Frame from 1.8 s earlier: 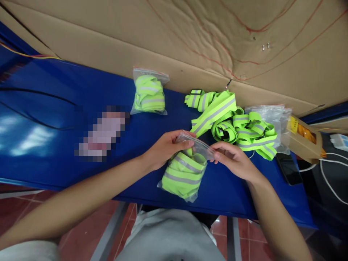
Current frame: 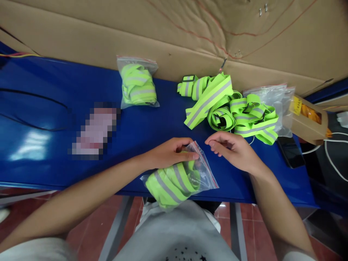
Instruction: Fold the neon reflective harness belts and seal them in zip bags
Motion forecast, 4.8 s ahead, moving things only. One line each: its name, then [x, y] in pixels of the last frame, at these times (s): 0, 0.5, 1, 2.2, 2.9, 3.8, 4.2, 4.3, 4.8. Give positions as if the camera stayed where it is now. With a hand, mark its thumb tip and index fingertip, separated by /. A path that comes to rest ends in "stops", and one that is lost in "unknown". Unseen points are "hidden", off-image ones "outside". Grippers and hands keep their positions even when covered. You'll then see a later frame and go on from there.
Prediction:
clear zip bag with folded neon harness: [177, 180] [177, 177] [177, 171] [178, 162] [179, 165] [180, 160] [181, 163] [181, 165] [182, 169]
left hand: [202, 157]/[200, 156] [201, 153]/[198, 157] [198, 147]/[196, 151] [191, 132]/[194, 141] [191, 131]/[193, 140] [185, 124]/[192, 135] [189, 128]/[195, 139] [189, 129]/[196, 140] [192, 135]/[199, 143]
right hand: [207, 146]/[205, 149] [206, 146]/[207, 149] [204, 162]/[210, 163] [205, 153]/[208, 155] [203, 153]/[205, 155] [205, 146]/[208, 147] [203, 148]/[206, 149] [203, 148]/[206, 149] [200, 149]/[203, 150]

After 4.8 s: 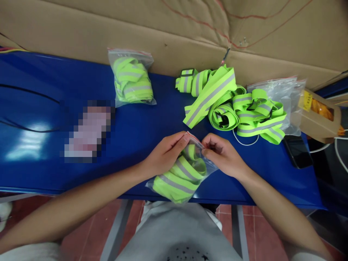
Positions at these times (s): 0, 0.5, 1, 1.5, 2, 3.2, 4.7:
clear zip bag with folded neon harness: [182, 173] [182, 175] [183, 177] [183, 178] [183, 179] [183, 183] [161, 79]
left hand: [192, 136]/[200, 144] [194, 139]/[203, 145] [194, 140]/[202, 148] [194, 142]/[196, 153] [194, 144]/[193, 157] [195, 149]/[190, 162] [205, 129]/[204, 101]
right hand: [201, 151]/[204, 151] [199, 150]/[203, 152] [199, 151]/[202, 153] [198, 151]/[201, 153] [198, 152]/[202, 154] [196, 153]/[200, 156] [304, 110]/[275, 107]

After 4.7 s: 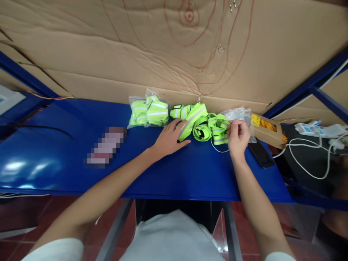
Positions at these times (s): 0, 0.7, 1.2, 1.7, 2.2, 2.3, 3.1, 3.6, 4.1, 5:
neon reflective harness belt with black buckle: [190, 117] [173, 122] [182, 174] [179, 188] [181, 183] [181, 184] [186, 181] [188, 184] [191, 169] [195, 171]
left hand: [189, 140]/[187, 122] [162, 122]/[164, 108] [176, 218]/[197, 203] [166, 165]/[167, 145] [164, 159]/[174, 146] [166, 158]/[175, 144] [183, 171]/[189, 144] [173, 172]/[176, 160] [174, 159]/[177, 149] [175, 186]/[174, 174]
right hand: [235, 122]/[227, 123] [195, 149]/[192, 150] [198, 144]/[196, 146] [195, 144]/[192, 145] [197, 148]/[184, 158] [195, 158]/[188, 164] [188, 162]/[191, 163] [192, 165]/[197, 167] [198, 148]/[197, 147] [200, 149]/[200, 146]

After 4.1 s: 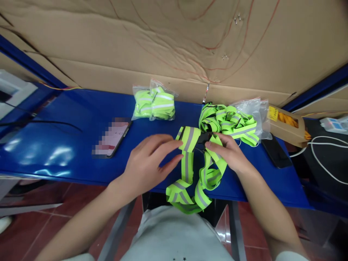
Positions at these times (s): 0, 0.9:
left hand: [177, 155]/[181, 144] [177, 186]/[177, 172]

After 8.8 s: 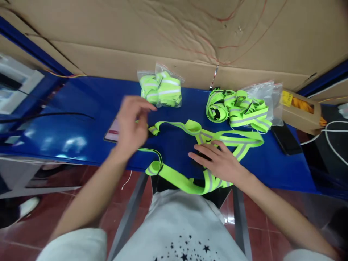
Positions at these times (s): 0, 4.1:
neon reflective harness belt with black buckle: [206, 154] [213, 154]
left hand: [141, 105]/[151, 105] [188, 136]/[199, 127]
right hand: [210, 156]/[192, 153] [237, 139]/[237, 145]

